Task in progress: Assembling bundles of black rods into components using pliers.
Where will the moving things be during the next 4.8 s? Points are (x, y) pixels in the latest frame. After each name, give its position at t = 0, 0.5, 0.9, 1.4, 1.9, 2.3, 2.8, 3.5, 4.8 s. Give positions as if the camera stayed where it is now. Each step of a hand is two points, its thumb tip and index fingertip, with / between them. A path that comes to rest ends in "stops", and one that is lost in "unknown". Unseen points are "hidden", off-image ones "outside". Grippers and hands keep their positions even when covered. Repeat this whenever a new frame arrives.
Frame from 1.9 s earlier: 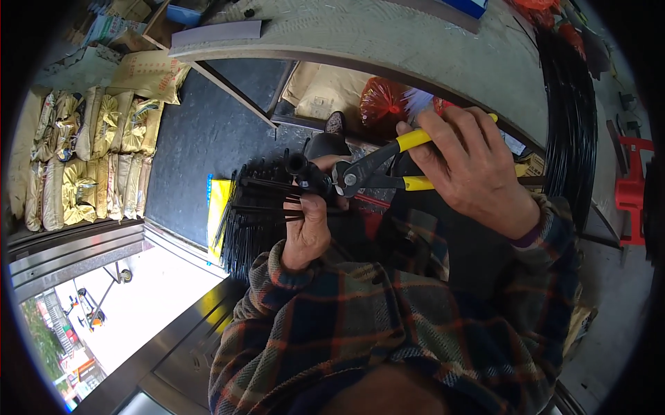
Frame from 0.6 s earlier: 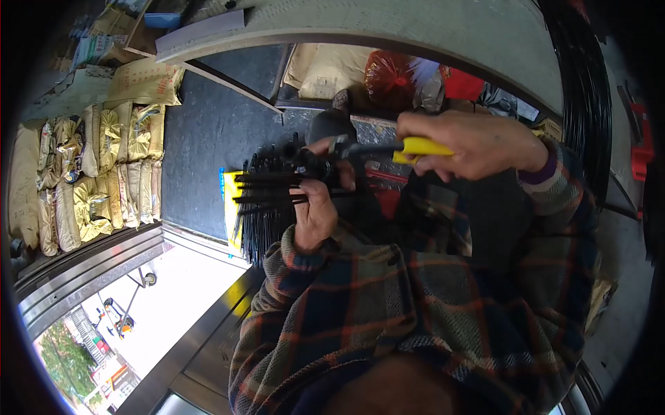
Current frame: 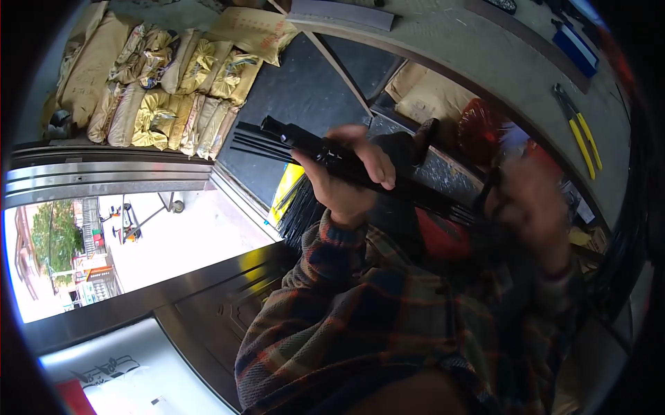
yellow-handled pliers: (578, 130) (578, 130) (571, 105) (537, 169) (462, 234) (452, 210) (588, 112) stops
black rod assembly with plastic hub: (348, 168) (382, 163) (370, 176) (370, 177) (384, 204) (396, 195) (417, 176) (518, 210) (438, 138)
left hand: (289, 157)/(361, 121) (309, 150)/(383, 151) (338, 175)/(400, 171) (353, 189)/(415, 173) (387, 223)/(437, 196) (410, 214)/(438, 193) (416, 162)/(420, 152) (493, 215)/(495, 177) (456, 161)/(459, 150)
right hand: (506, 217)/(518, 194) (546, 174)/(553, 170) (567, 103)/(578, 99) (527, 178)/(531, 150) (467, 239)/(460, 211) (484, 227)/(471, 199) (527, 135)/(538, 112) (504, 209)/(505, 206) (444, 13)/(437, 7)

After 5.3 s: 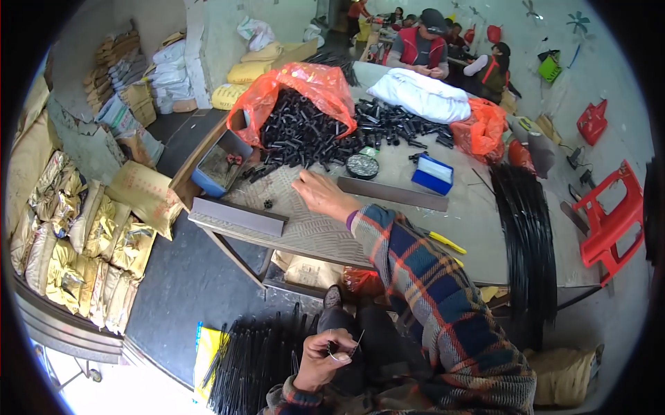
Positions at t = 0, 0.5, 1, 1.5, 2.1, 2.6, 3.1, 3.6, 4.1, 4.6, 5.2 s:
black rod assembly with plastic hub: (338, 348) (389, 318) (442, 311) (439, 306) (424, 319) (410, 346) (373, 365) (362, 377) (358, 353) (348, 378) (366, 372)
small black plastic cap: (326, 214) (414, 290) (465, 304) (459, 303) (447, 311) (422, 336) (382, 365) (371, 378) (363, 351) (342, 381) (368, 372)
left hand: (352, 359)/(350, 348) (403, 325)/(396, 306) (450, 313)/(447, 300) (448, 310)/(444, 296) (425, 318)/(420, 295) (409, 342)/(407, 325) (376, 371)/(372, 353) (367, 384)/(361, 368) (350, 356)/(345, 338) (352, 384)/(345, 361) (375, 385)/(379, 364)
right hand: (307, 190)/(301, 184) (416, 277)/(407, 263) (460, 297)/(459, 291) (448, 311)/(457, 293) (439, 309)/(445, 302) (422, 335)/(419, 320) (376, 376)/(382, 358) (373, 382)/(374, 363) (364, 359)/(373, 342) (358, 370)/(359, 362) (400, 322)/(397, 310)

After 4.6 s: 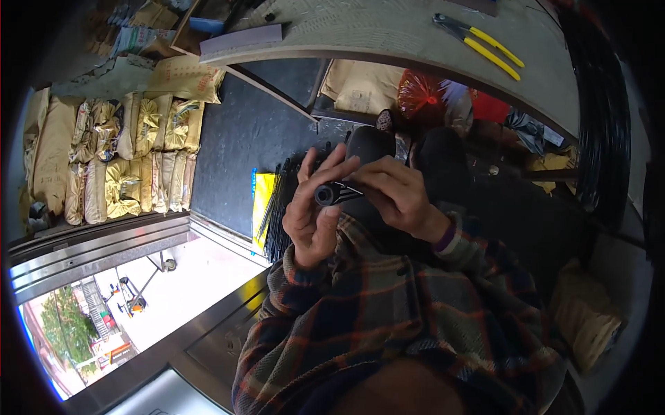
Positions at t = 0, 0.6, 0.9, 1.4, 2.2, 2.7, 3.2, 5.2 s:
yellow-handled pliers: (478, 45) (478, 45) (469, 34) (405, 121) (439, 218) (456, 188) (447, 212) outside
black rod assembly with plastic hub: (341, 193) (348, 178) (347, 168) (343, 164) (381, 217) (397, 207) (396, 211) (359, 138)
small black plastic cap: (325, 194) (341, 173) (341, 161) (338, 157) (374, 216) (390, 206) (390, 210) (355, 135)
left hand: (337, 200)/(332, 165) (358, 201)/(373, 171) (319, 171)/(367, 163) (322, 170)/(367, 158) (394, 257)/(407, 194) (422, 234)/(421, 179) (410, 251)/(425, 198) (349, 134)/(376, 127)
right hand: (364, 187)/(359, 173) (424, 127)/(419, 110) (471, 43)/(488, 39) (426, 99)/(394, 80) (474, 239)/(465, 199) (485, 175)/(477, 163) (480, 256)/(462, 208) outside

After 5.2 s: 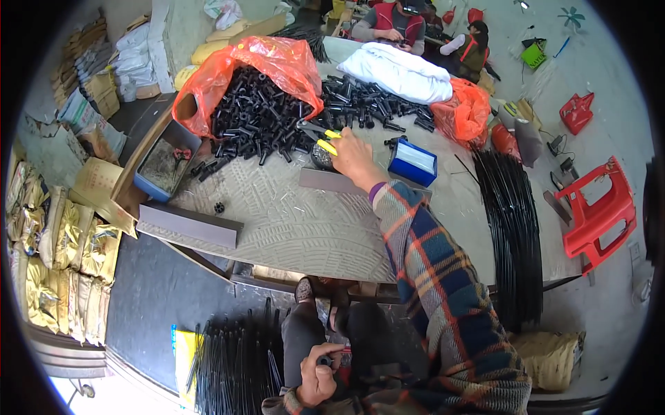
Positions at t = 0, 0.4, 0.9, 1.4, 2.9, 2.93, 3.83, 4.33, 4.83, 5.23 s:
yellow-handled pliers: (324, 137) (363, 208) (398, 368) (405, 380) (369, 380) (369, 380) (391, 383) (408, 256) (421, 231) (421, 231)
black rod assembly with plastic hub: (328, 363) (305, 367) outside outside (319, 404) (320, 406) (339, 403) outside (223, 369) hidden
small black plastic cap: (324, 361) (303, 365) outside outside (314, 403) (314, 404) (334, 401) hidden hidden hidden
left hand: (325, 367)/(337, 346) (295, 365)/(315, 352) outside/(346, 392) outside/(343, 402) outside/(324, 383) outside/(325, 383) (333, 414)/(350, 385) outside (209, 353)/(201, 341) (247, 347)/(241, 339)
right hand: (337, 155)/(333, 150) (343, 249)/(341, 242) (354, 411)/(357, 406) outside (389, 373)/(380, 366) (392, 372)/(382, 365) (415, 392)/(404, 388) (410, 268)/(410, 249) (475, 245)/(479, 234) (493, 232)/(507, 223)

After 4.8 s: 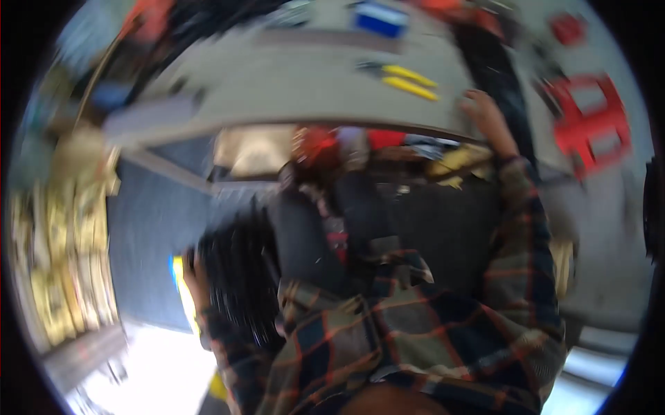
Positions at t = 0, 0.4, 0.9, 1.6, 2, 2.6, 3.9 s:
bunch of loose black rods: hidden hidden (503, 91) (523, 63) (533, 37) (468, 27) (410, 69)
left hand: (195, 260)/(186, 250) (234, 245)/(227, 238) (328, 248)/(326, 241) (330, 245)/(329, 241) (328, 242)/(328, 239) (457, 153)/(447, 120) (443, 62)/(439, 50)
right hand: (463, 103)/(465, 93) (481, 97)/(496, 90) (484, 88)/(492, 90) (515, 53)/(512, 63) outside/(546, 1) (458, 16)/(459, 19) (424, 121)/(402, 107)

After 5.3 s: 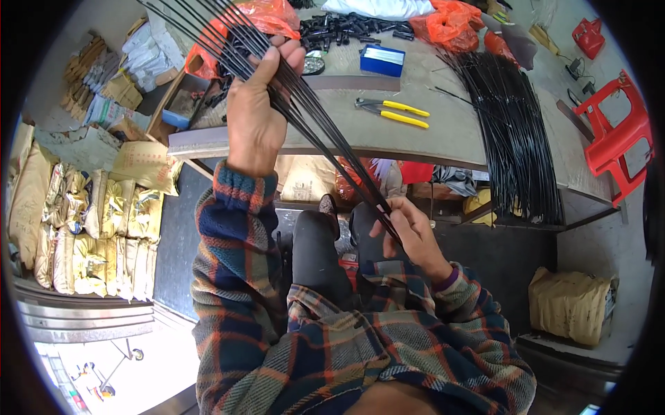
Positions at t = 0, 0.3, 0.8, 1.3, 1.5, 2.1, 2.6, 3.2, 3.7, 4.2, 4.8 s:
bunch of loose black rods: (296, 104) (226, 122) (108, 238) (131, 262) (144, 241) (254, 156) (290, 151) (307, 135) (314, 120) (369, 138) (347, 130)
single hinged black rod: hidden hidden hidden hidden hidden (269, 136) (445, 67) (472, 116) stops
left hand: (269, 51)/(279, 43) (162, 71)/(172, 61) (70, 209)/(76, 194) (120, 249)/(119, 235) (143, 233)/(138, 215) (261, 151)/(274, 123) (316, 141)/(315, 120) (323, 132)/(319, 113) (328, 123)/(323, 105) (357, 163)/(351, 140) (335, 171)/(340, 163)
right hand: (394, 213)/(383, 214) (412, 250)/(407, 256) (389, 260)/(390, 267) (290, 185)/(292, 187) (276, 211)/(276, 212) (279, 174)/(284, 173) (435, 19)/(434, 19) (468, 104)/(469, 100) (468, 85)/(476, 69) (379, 181)/(366, 190) (372, 177)/(356, 185)

